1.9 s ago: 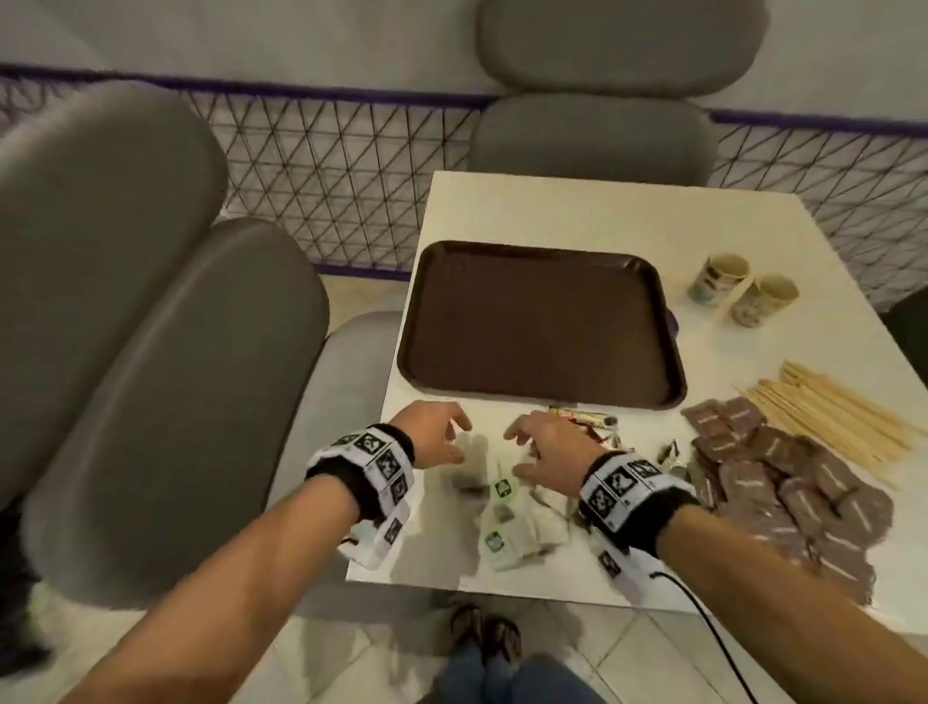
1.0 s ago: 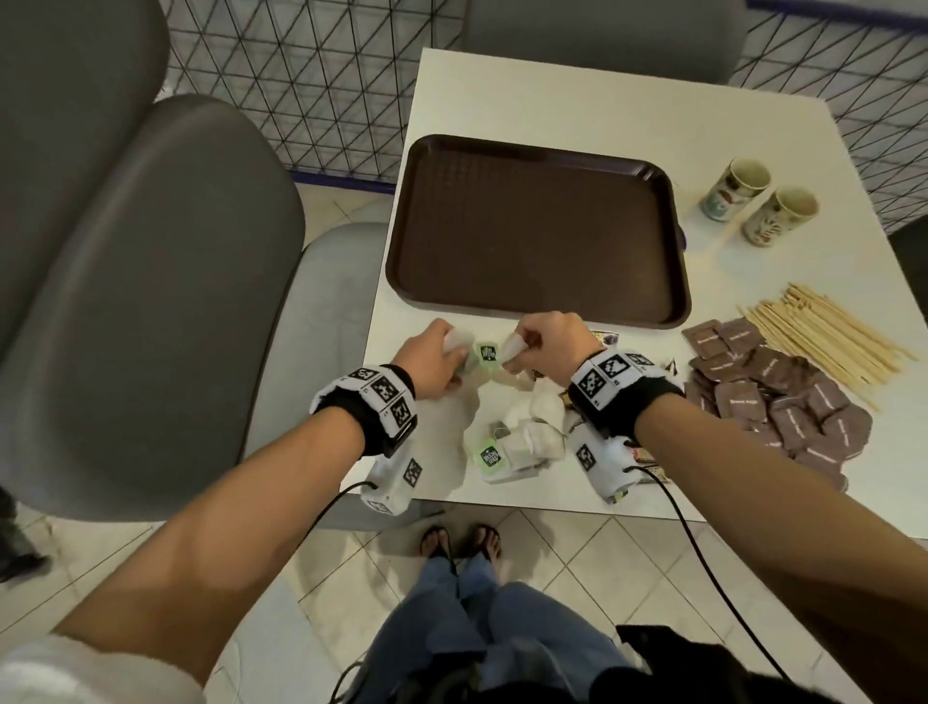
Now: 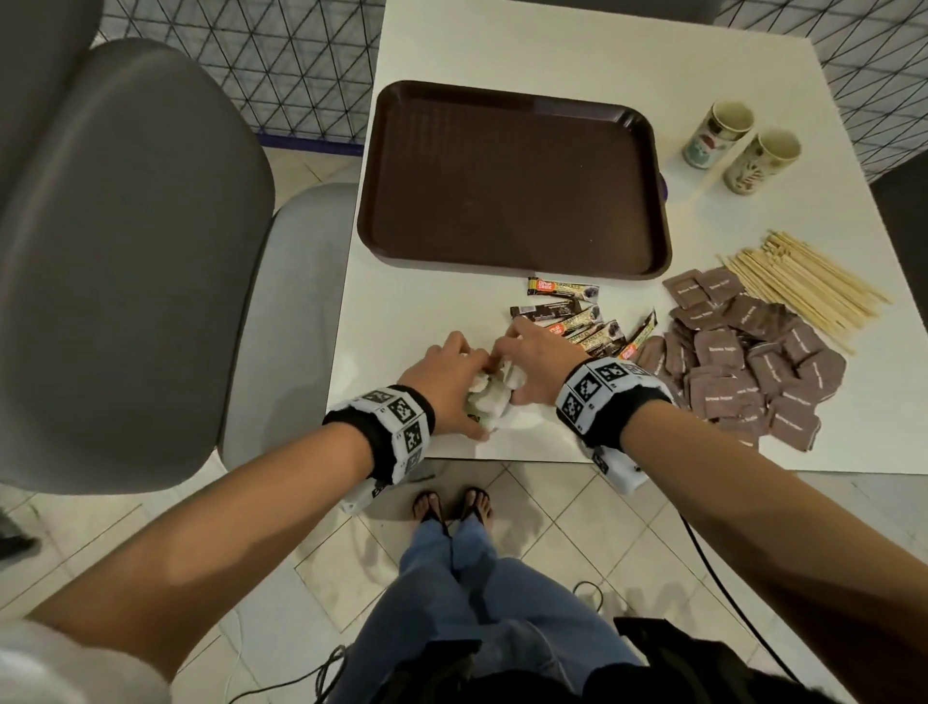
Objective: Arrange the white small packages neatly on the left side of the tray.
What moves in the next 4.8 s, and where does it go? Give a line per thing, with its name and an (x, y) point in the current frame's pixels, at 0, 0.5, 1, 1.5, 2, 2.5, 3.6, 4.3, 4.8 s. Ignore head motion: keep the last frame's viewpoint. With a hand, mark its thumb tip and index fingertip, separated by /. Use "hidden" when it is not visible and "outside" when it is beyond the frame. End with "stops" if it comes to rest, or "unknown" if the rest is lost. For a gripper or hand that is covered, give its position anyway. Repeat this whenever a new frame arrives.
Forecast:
bunch of white tea bags: (492, 395) (470, 348) (460, 324) (421, 280) (398, 261) (392, 239) (378, 89) (368, 92) (372, 93)
white tea bag: hidden hidden hidden hidden (469, 296) (473, 293) (424, 101) (405, 91) (404, 88)
left hand: (492, 436)/(485, 370) (472, 359)/(459, 354) (487, 351)/(477, 299) (460, 281)/(452, 261) (420, 268)/(415, 249) (413, 250)/(409, 229) (393, 115)/(384, 92) stops
right hand: (507, 395)/(495, 358) (519, 364)/(507, 363) (488, 326)/(475, 311) (445, 276)/(445, 260) (462, 276)/(462, 271) (478, 304)/(470, 294) (433, 106)/(432, 103) (416, 93)/(420, 90) (424, 97)/(421, 82)

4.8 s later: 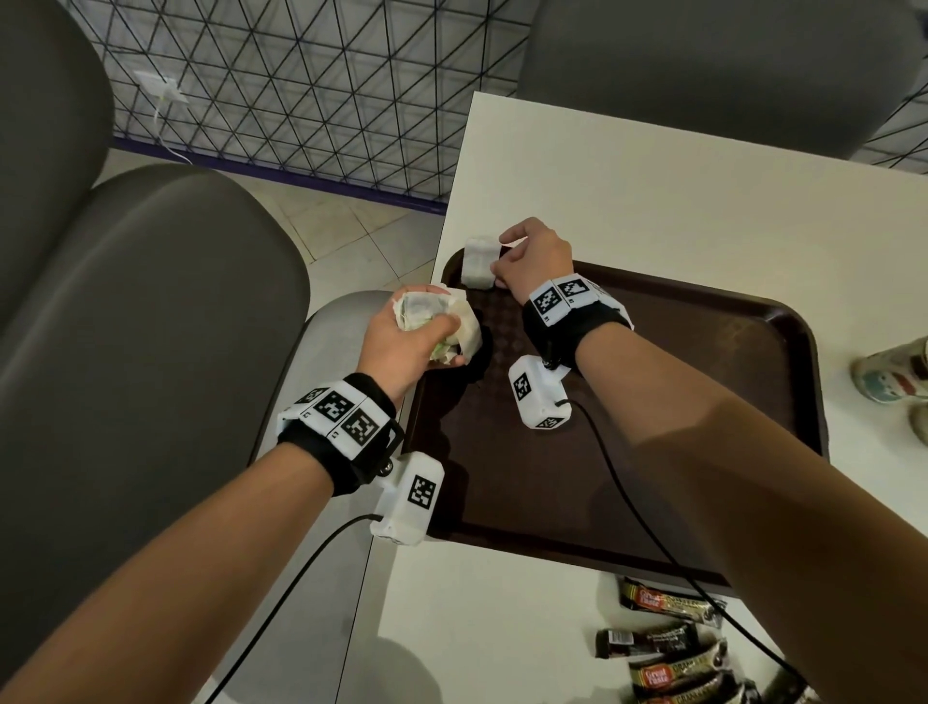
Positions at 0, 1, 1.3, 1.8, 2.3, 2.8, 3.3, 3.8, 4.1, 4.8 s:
bunch of white tea bags: (438, 322) (416, 324) (415, 319) (402, 310) (403, 316) (400, 319) (409, 317) (425, 321) (426, 332) (402, 320)
white tea bag: hidden (477, 325) (506, 274) (479, 273) (477, 273) (473, 275) (469, 275) (471, 266) stops
white tea bag: hidden hidden hidden hidden hidden hidden hidden hidden (462, 327) (493, 284)
left hand: (454, 321)/(447, 301) (447, 307)/(440, 300) (446, 309)/(433, 296) (430, 303)/(417, 288) (433, 309)/(420, 293) (430, 313)/(418, 298) (437, 309)/(427, 295) (448, 303)/(447, 296) (455, 329)/(447, 309) (424, 317)/(417, 294)
right hand: (505, 265)/(502, 244) (471, 320)/(479, 313) (516, 277)/(516, 259) (487, 274)/(504, 239) (491, 272)/(522, 244) (484, 280)/(507, 251) (486, 263)/(500, 253) (448, 311)/(456, 296) (459, 303)/(462, 308) (505, 278)/(531, 252)

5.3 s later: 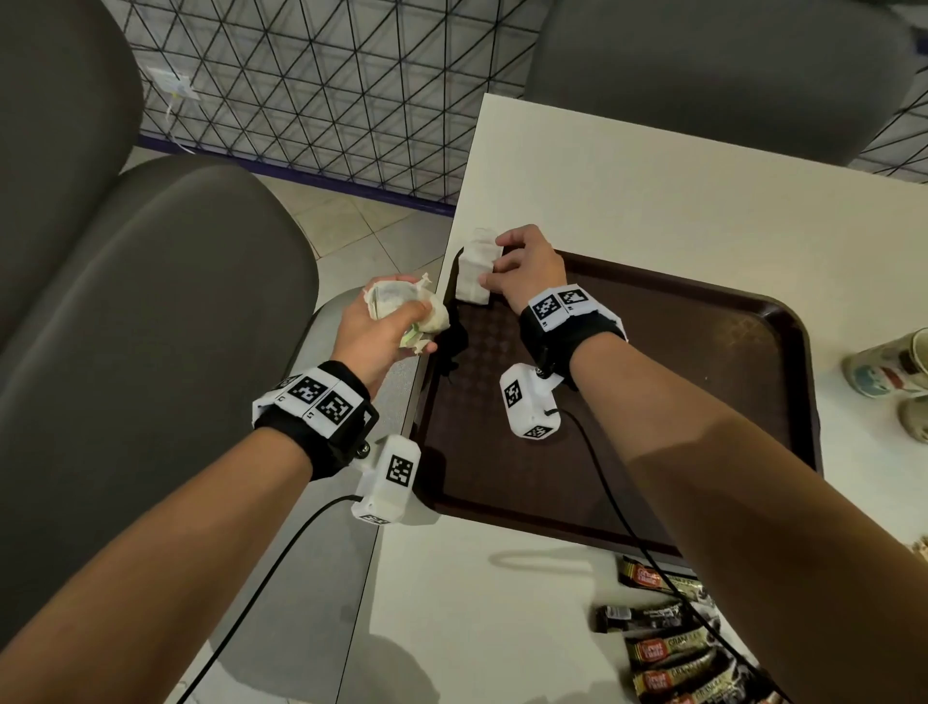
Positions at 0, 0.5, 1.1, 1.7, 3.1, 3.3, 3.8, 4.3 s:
bunch of white tea bags: (406, 309) (411, 309) (412, 312) (415, 313) (395, 322) stops
left hand: (426, 308)/(420, 286) (433, 309)/(426, 289) (433, 311)/(427, 290) (430, 284)/(438, 280) (426, 310)/(425, 304) stops
right hand: (480, 277)/(497, 246) (482, 285)/(503, 250) (485, 280)/(507, 240) (449, 309)/(470, 305) (475, 290)/(481, 287) (471, 292)/(480, 299) (465, 298)/(477, 288) (464, 303)/(478, 299)

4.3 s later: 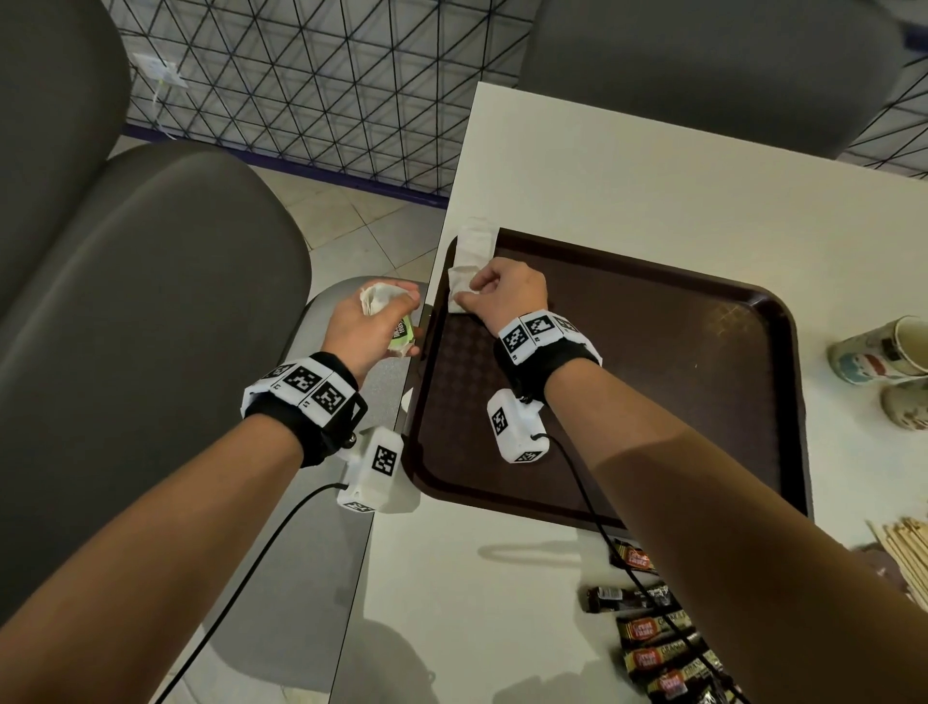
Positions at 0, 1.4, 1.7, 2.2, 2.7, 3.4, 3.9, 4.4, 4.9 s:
bunch of white tea bags: (389, 311) (395, 309) (412, 318) (417, 328) (417, 325) (394, 315) (387, 322) stops
white tea bag with green tag: hidden hidden (419, 333) (462, 309) (464, 306) (493, 289) (458, 308) stops
left hand: (419, 298)/(418, 292) (420, 281)/(420, 289) (409, 261)/(434, 293) (427, 273)/(446, 301) (442, 298)/(442, 295) (417, 288)/(418, 291) (410, 296)/(405, 299) stops
right hand: (458, 291)/(472, 287) (452, 274)/(469, 270) (408, 316)/(429, 298) (466, 288)/(483, 276) (465, 293)/(474, 285) (484, 276)/(499, 294) (468, 301)/(474, 309) (470, 303)/(484, 290) (480, 268)/(477, 252)

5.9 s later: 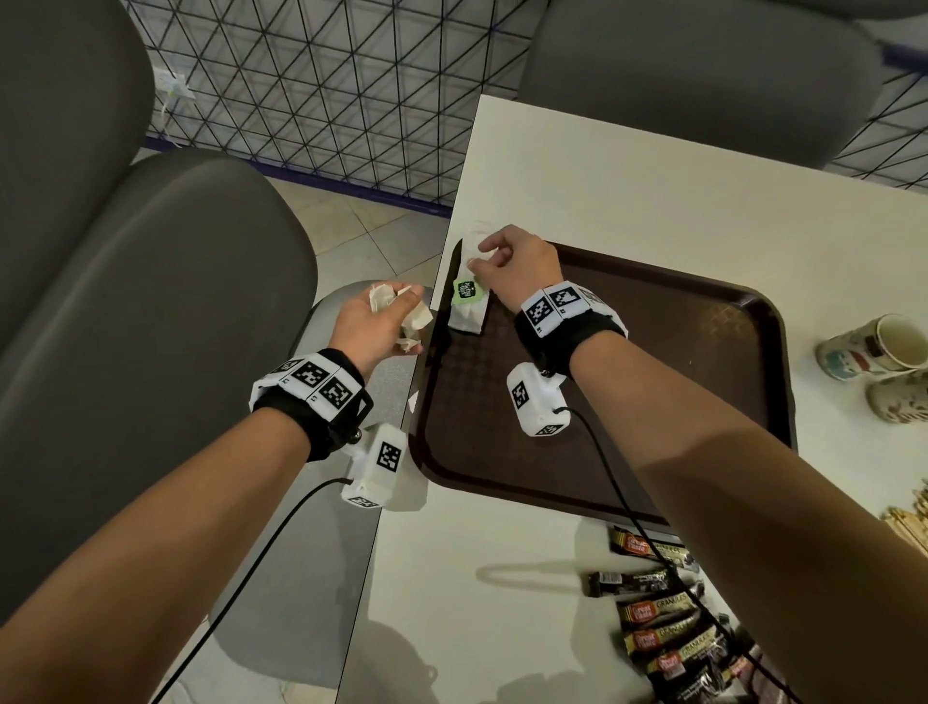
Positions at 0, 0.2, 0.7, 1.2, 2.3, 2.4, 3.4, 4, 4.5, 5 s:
bunch of white tea bags: (400, 312) (410, 312) (431, 336) (421, 341) (409, 334) (407, 335) (385, 330) (372, 328) (378, 323) (383, 321)
white tea bag: hidden hidden hidden (468, 323) (476, 322) (472, 315) (416, 316) (401, 312) (408, 308) (413, 308)
left hand: (420, 287)/(418, 290) (417, 276)/(430, 289) (429, 291)/(449, 305) (462, 327)/(455, 322) (446, 324)/(448, 317) (440, 325)/(450, 312) (410, 321)/(408, 323) (395, 317)/(393, 317) (402, 312)/(399, 313) (407, 312)/(404, 312)
right hand: (471, 257)/(480, 251) (420, 295)/(430, 290) (434, 334)/(433, 307) (464, 319)/(468, 304) (473, 323)/(477, 316) (478, 312)/(483, 310) (467, 262)/(462, 262) (437, 278)/(444, 267) (483, 244)/(488, 239) (487, 272)/(485, 272)

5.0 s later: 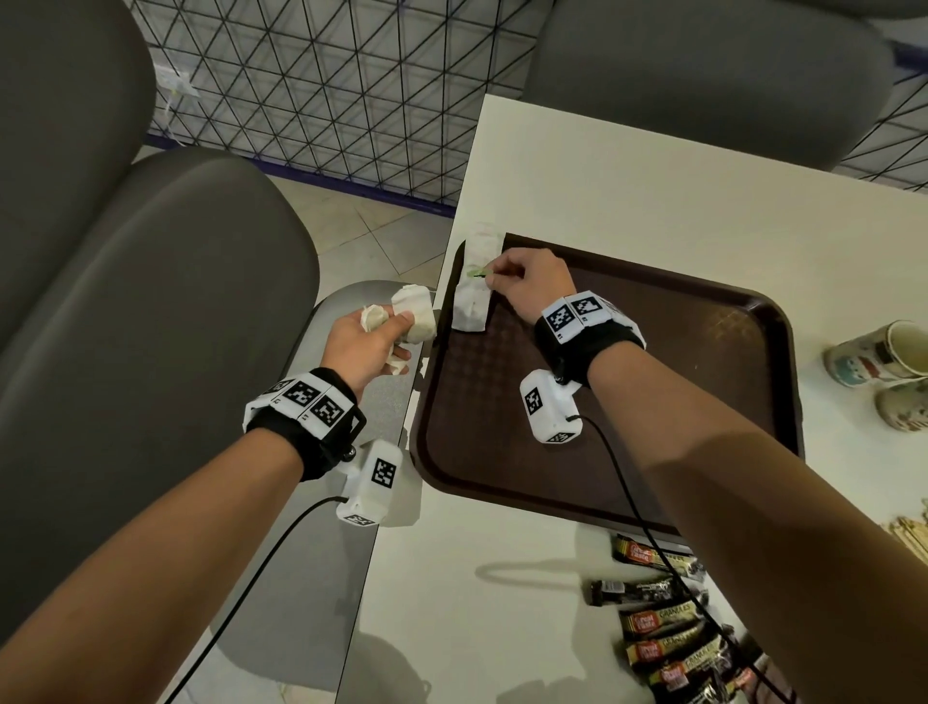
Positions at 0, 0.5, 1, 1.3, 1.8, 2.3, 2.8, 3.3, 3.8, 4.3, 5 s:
bunch of white tea bags: (384, 324) (382, 326) (385, 326) (403, 327) (397, 327) (387, 327) (390, 328) (388, 329) (404, 330) (400, 344) (385, 342)
white tea bag: (415, 311) (412, 312) (416, 311) (443, 319) (486, 317) (465, 324) (468, 328) (465, 328) hidden hidden (464, 318)
white tea bag: hidden hidden hidden hidden (438, 321) (428, 321) (430, 321) (428, 323) (442, 327) (458, 330) (464, 344)
left hand: (409, 315)/(406, 315) (406, 317)/(401, 315) (408, 315)/(405, 315) (433, 317)/(432, 320) (433, 326)/(435, 322) (423, 325)/(424, 323) (424, 327)/(427, 323) (423, 327)/(425, 323) (441, 332)/(446, 326) (440, 335)/(437, 339) (419, 334)/(423, 336)
right hand: (490, 275)/(488, 275) (480, 285)/(489, 287) (486, 286)/(489, 279) (447, 292)/(457, 293) (491, 309)/(501, 306) (478, 318)/(480, 297) (483, 323)/(492, 295) (481, 319)/(495, 289) (436, 315)/(447, 313) (453, 317)/(454, 315) (480, 334)/(475, 311)

